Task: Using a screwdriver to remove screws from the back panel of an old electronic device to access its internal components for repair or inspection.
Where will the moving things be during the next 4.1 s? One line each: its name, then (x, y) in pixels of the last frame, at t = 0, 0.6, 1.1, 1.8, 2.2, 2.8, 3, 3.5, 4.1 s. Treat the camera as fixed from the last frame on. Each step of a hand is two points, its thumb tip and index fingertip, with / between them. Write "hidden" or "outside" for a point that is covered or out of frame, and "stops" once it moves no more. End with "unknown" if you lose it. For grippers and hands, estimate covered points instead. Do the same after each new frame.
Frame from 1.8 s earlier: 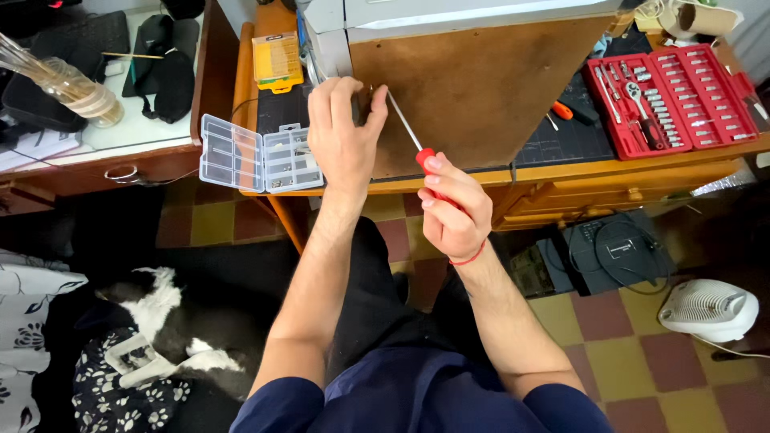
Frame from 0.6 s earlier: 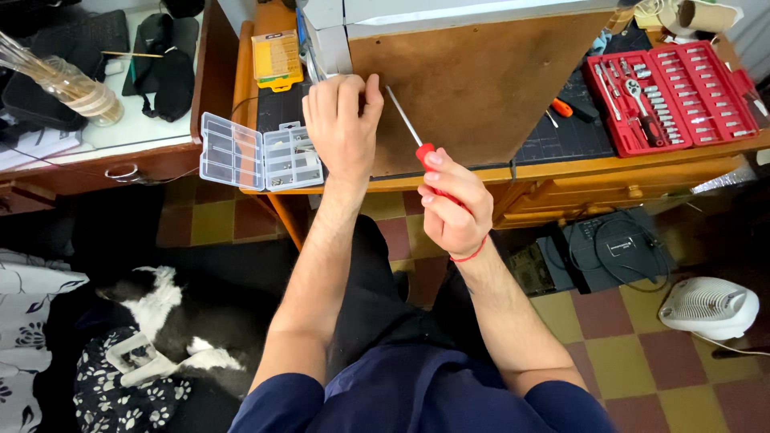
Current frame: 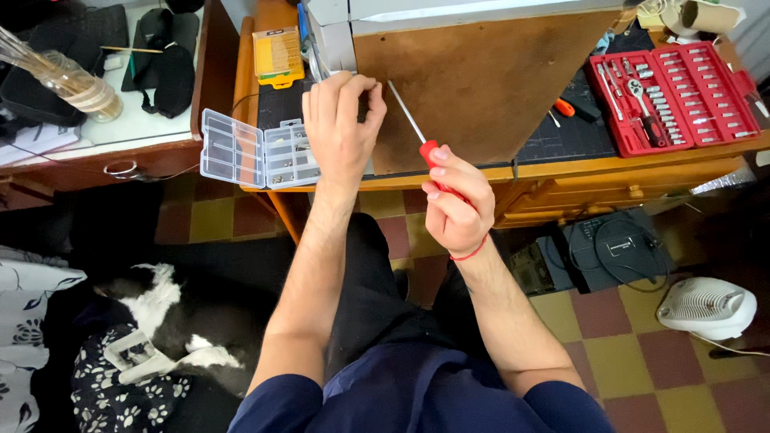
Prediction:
red-handled screwdriver: (430, 150) (447, 145) (474, 159) (559, 150) (538, 141) stops
small metal screw: hidden (391, 118) (423, 143) (477, 207) (502, 195) (477, 214) (435, 207) (332, 192) (282, 174)
left hand: (371, 80)/(369, 82) (390, 120)/(385, 116) (420, 151)/(416, 140) (475, 206)/(478, 204) (497, 201)/(499, 189) (451, 210)/(457, 206) (396, 213)/(393, 222) (376, 251)/(368, 229) (369, 243)/(361, 222)
right hand: (434, 184)/(434, 193) (449, 170)/(483, 143) (493, 180)/(478, 168) (551, 172)/(569, 160) (560, 169)/(562, 156) (483, 211)/(477, 211) (447, 214)/(441, 213) (335, 189)/(331, 184) (281, 170)/(278, 167)

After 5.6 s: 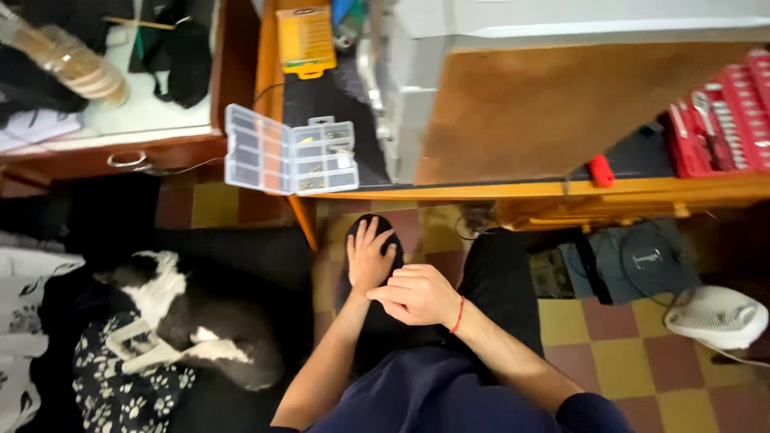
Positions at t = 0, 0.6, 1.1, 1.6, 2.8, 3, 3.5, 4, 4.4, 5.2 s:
red-handled screwdriver: (598, 166) (598, 166) (601, 148) (720, 182) (621, 170) (626, 171) (643, 175) (616, 176) (645, 179) (633, 175)
left hand: (393, 247)/(393, 231) (405, 246)/(405, 232) (420, 245)/(418, 234) (417, 248)/(416, 241) (410, 251)/(411, 244) (441, 222)/(449, 212) (575, 73)/(607, 7) (589, 68)/(598, 11) (584, 63)/(595, 12) (576, 62)/(596, 11)
right hand: (379, 293)/(369, 297) (531, 273)/(521, 273) (596, 171)/(614, 162) (726, 220)/(731, 200) (614, 218)/(647, 196) (603, 224)/(636, 191) (593, 222)/(669, 183) (586, 242)/(597, 244) (610, 225)/(642, 259) (622, 238)/(627, 256)

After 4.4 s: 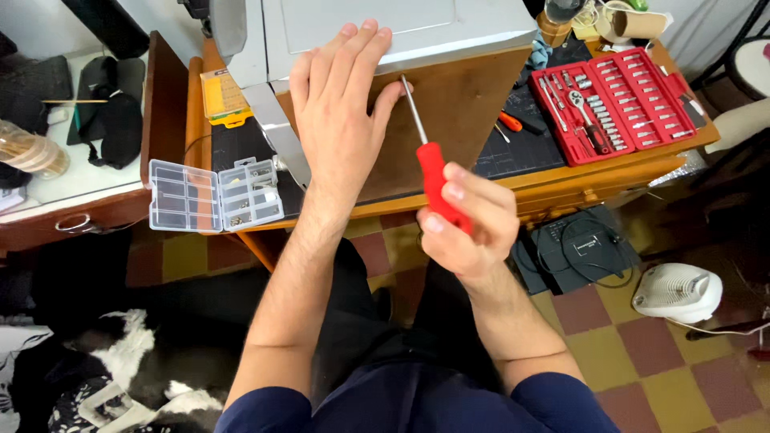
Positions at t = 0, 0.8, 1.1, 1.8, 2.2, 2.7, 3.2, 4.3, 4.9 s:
red-handled screwdriver: (430, 154) (435, 154) (430, 155) (435, 156) (443, 152) (448, 149) (435, 150) (433, 152) (444, 150)
right hand: (429, 198)/(431, 216) (446, 208)/(444, 221) (424, 205)/(440, 231) (437, 222)/(443, 223) (451, 211)/(465, 216) (442, 218)/(510, 203) (459, 235)/(451, 210) (428, 194)/(487, 216) (456, 220)/(479, 216)

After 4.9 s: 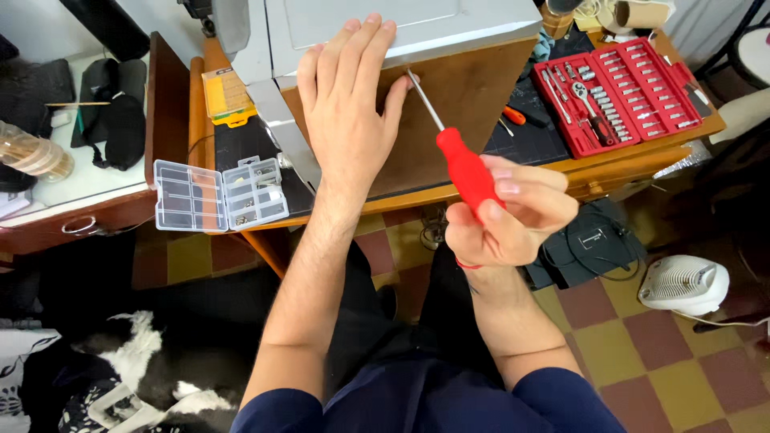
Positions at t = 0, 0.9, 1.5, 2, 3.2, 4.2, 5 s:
left hand: (401, 72)/(389, 27) (403, 69)/(389, 26) (400, 71)/(388, 27) (400, 70)/(388, 26) (389, 57)/(401, 66) (395, 67)/(405, 64) (389, 66)/(408, 60)
right hand: (463, 214)/(486, 209) (422, 210)/(456, 176) (459, 189)/(494, 198) (449, 201)/(466, 212) (445, 196)/(475, 204) (436, 192)/(450, 208) (446, 219)/(453, 201)

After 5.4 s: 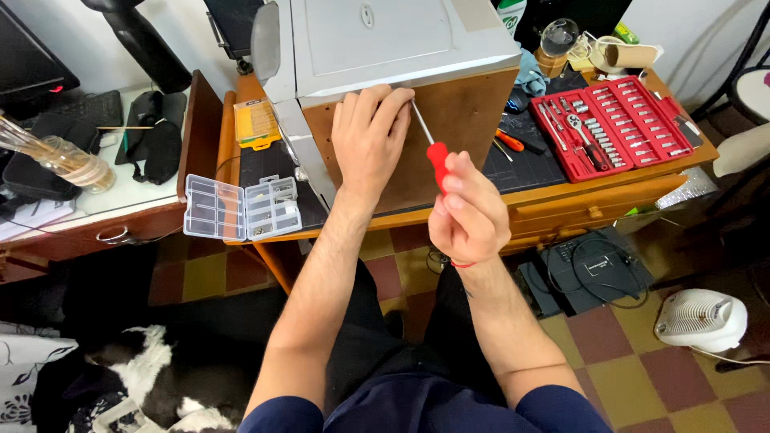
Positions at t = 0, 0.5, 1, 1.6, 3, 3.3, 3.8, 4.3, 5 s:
red-handled screwdriver: (438, 153) (437, 153) (440, 150) (444, 149) (451, 160) (477, 162) (489, 162) (476, 156) (473, 154)
right hand: (439, 200)/(448, 197) (444, 202)/(447, 194) (449, 204)/(449, 196) (456, 191)/(473, 189) (473, 203)/(478, 210) (506, 204)/(528, 206) (514, 199)/(530, 202) (493, 195)/(513, 199) (489, 192)/(507, 195)

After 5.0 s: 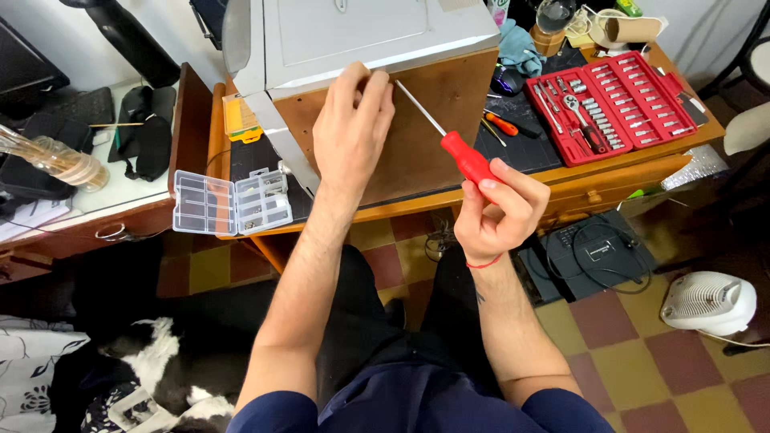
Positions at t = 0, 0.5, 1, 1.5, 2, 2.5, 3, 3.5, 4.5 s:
red-handled screwdriver: (451, 142) (453, 142) (453, 141) (455, 143) (457, 142) (457, 142) (449, 145) (455, 146) (497, 173)
left hand: (376, 81)/(379, 80) (365, 81)/(376, 85) (368, 79)/(379, 75) (369, 76)/(380, 91) (388, 76)/(379, 83) (395, 62)/(369, 89) (397, 77)/(384, 84) (381, 79)/(373, 87) (439, 237)/(443, 230)
right hand: (468, 181)/(487, 184) (472, 180)/(487, 184) (474, 182)/(485, 185) (477, 179)/(488, 186) (474, 181)/(488, 184) (478, 178)/(489, 183) (471, 182)/(485, 183) (472, 184)/(487, 188) (498, 196)/(515, 196)

